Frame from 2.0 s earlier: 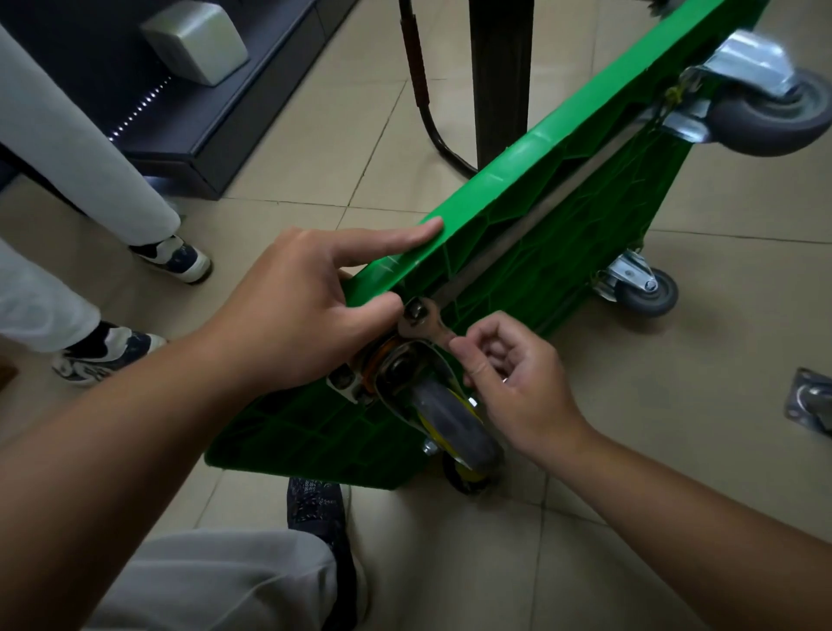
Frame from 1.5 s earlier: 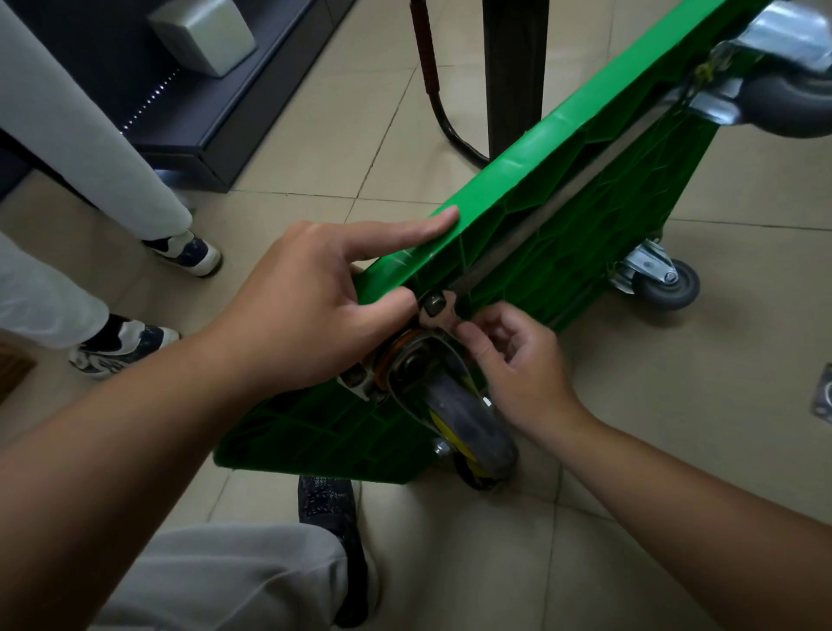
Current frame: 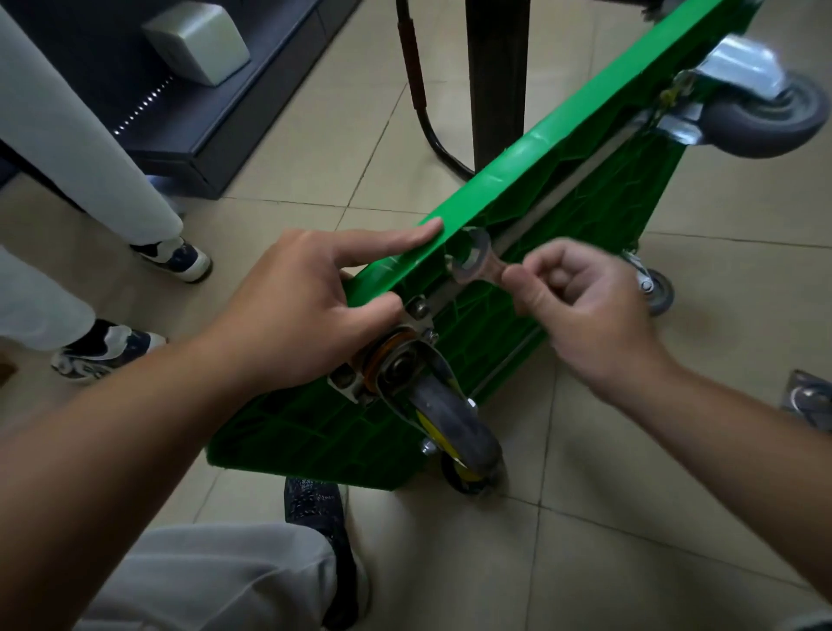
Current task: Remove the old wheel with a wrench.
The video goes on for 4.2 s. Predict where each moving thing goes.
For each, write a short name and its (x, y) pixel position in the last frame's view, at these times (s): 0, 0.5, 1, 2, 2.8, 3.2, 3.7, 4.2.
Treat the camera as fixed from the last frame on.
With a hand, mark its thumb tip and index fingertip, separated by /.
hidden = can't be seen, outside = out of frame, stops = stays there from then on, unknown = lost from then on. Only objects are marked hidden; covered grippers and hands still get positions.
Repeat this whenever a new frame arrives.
silver open-end wrench: (494, 269) (460, 319) (435, 321) (502, 242) (446, 334) (435, 324) (444, 317) (489, 239)
right hand: (503, 276)/(516, 283) (475, 324)/(483, 332) (444, 322)/(458, 333) (496, 238)/(539, 207) (458, 337)/(469, 355) (444, 329)/(450, 340) (460, 312)/(475, 341) (478, 235)/(546, 181)

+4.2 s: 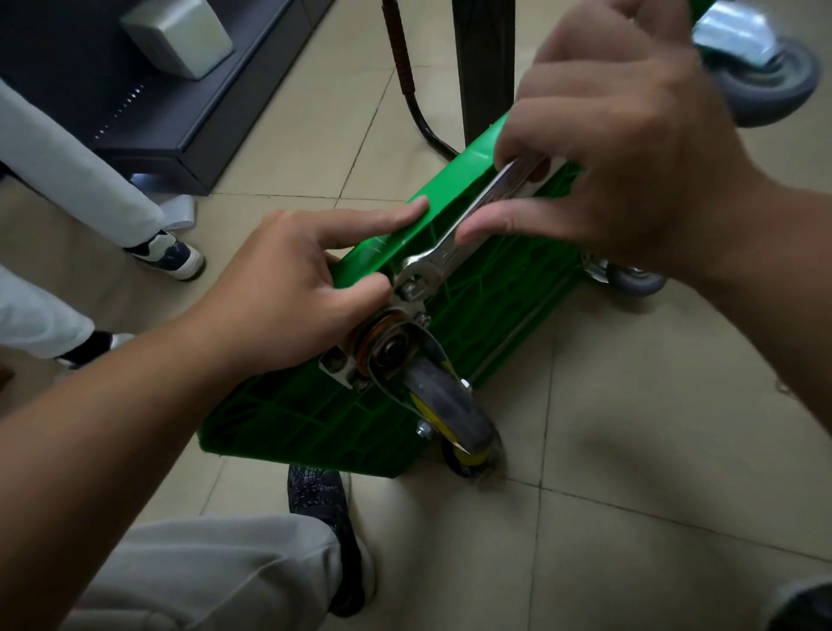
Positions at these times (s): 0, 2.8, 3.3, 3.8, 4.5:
silver open-end wrench: (476, 216) (423, 340) (443, 331) (487, 283) (473, 266)
right hand: (464, 211)/(531, 155) (429, 341)/(440, 384) (444, 327)/(472, 354) (478, 295)/(546, 259) (471, 260)/(509, 191)

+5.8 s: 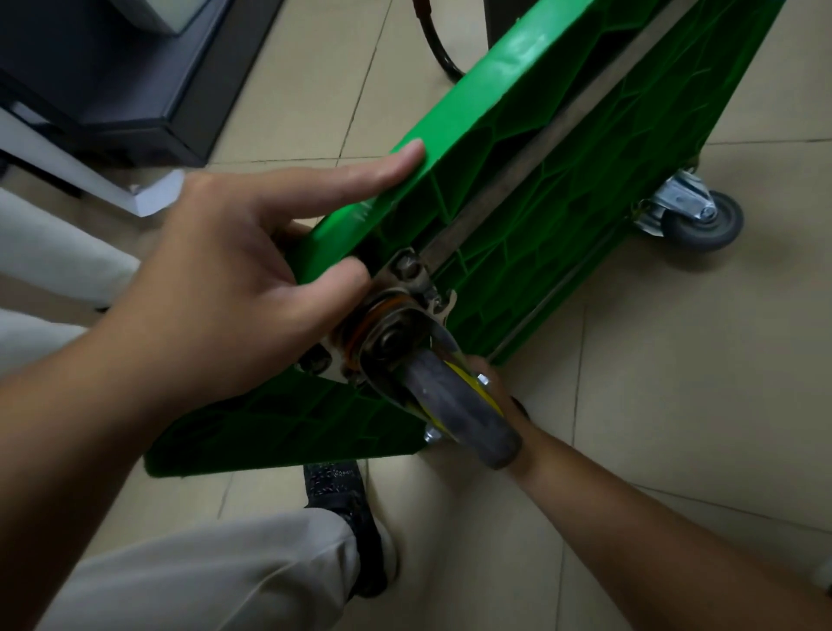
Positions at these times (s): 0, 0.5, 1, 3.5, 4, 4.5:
silver open-end wrench: (456, 327) (450, 326) (458, 310) (458, 313) (497, 240) (562, 260)
left hand: (361, 260)/(421, 144) (371, 246)/(404, 147) (382, 247)/(416, 152) unknown

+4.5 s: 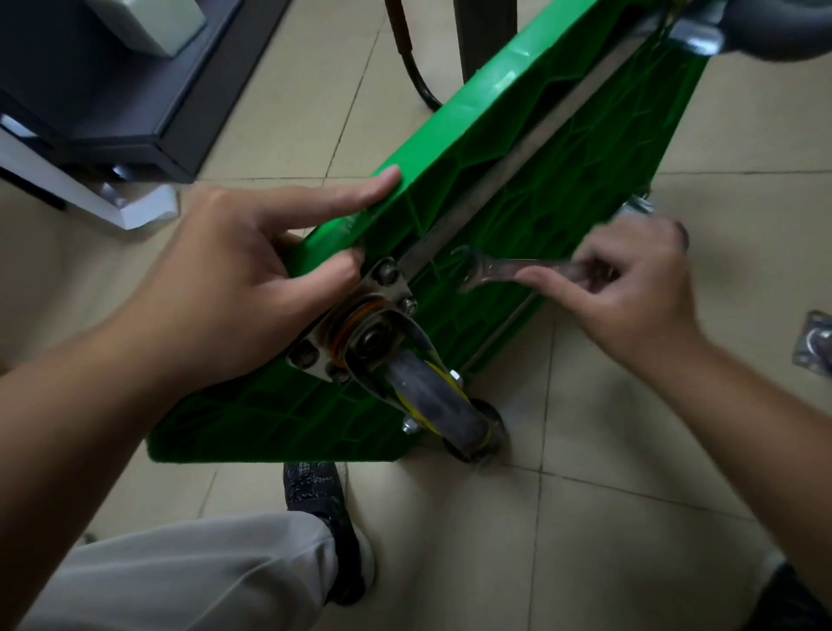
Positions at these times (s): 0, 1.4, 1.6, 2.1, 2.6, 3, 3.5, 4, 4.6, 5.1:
silver open-end wrench: (516, 269) (456, 306) (477, 249) (517, 216) (443, 334) (428, 336) (438, 315) (431, 260) (448, 327) (427, 331)
left hand: (359, 250)/(387, 166) (367, 252)/(404, 178) (356, 253)/(385, 174) (360, 251)/(394, 168) (363, 251)/(396, 173) (358, 249)/(388, 171) (359, 254)/(394, 178) (359, 246)/(390, 175) (361, 249)/(396, 170) (358, 252)/(394, 166)
right hand: (521, 265)/(579, 290) (453, 302)/(491, 300) (442, 269)/(513, 205) (504, 208)/(581, 201) (454, 349)/(467, 377) (422, 346)/(429, 378) (450, 309)/(467, 322) (415, 248)/(426, 183) (458, 330)/(478, 372) (421, 340)/(426, 372)

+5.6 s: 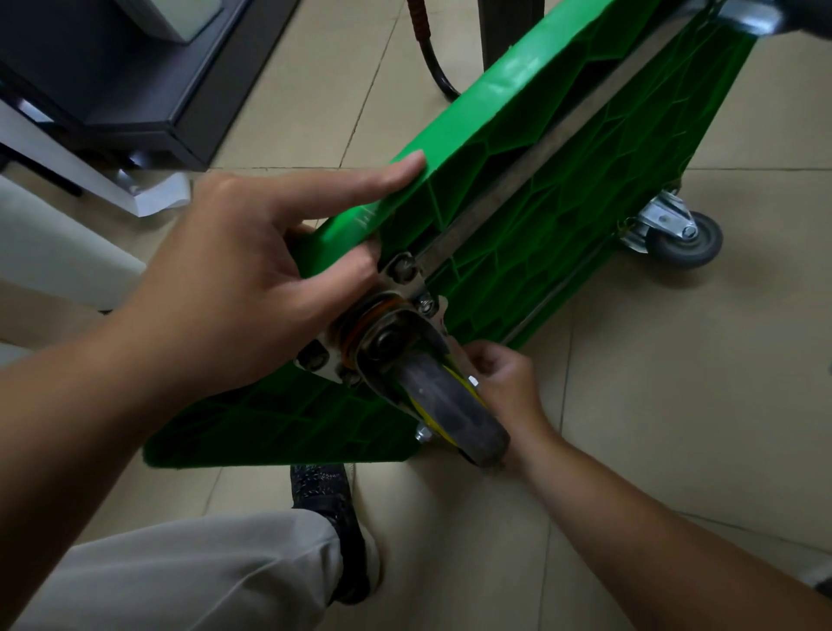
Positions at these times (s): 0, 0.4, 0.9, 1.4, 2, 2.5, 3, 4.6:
silver open-end wrench: (445, 330) (447, 316) (474, 247) (550, 197) (466, 338) (445, 330) (437, 323) (450, 331)
right hand: (435, 345)/(449, 375) (456, 314)/(472, 328) (450, 273)/(479, 198) (568, 191)/(620, 207) (479, 346)/(504, 385) (445, 346)/(451, 374) (436, 372)/(424, 399) (432, 345)/(445, 370)

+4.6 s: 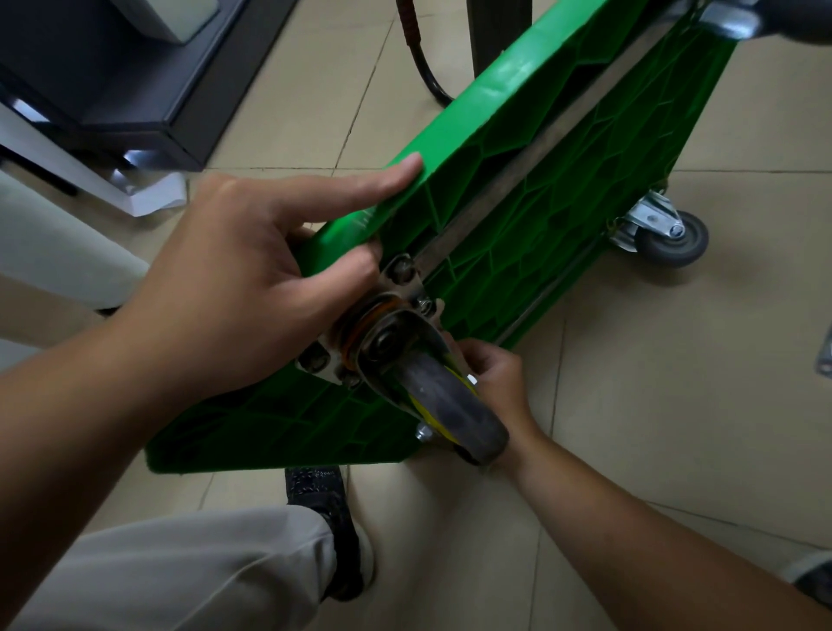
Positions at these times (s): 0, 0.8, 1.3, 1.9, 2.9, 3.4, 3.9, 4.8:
silver open-end wrench: (441, 328) (473, 244) (491, 276) (437, 330) (469, 252) (493, 296) (446, 333) (488, 265)
right hand: (422, 342)/(436, 366) (445, 276)/(505, 194) (510, 283)/(546, 318) (418, 360)/(435, 383) (433, 269)/(496, 194) (516, 301)/(510, 337) (449, 356)/(450, 384) (467, 273)/(519, 243)

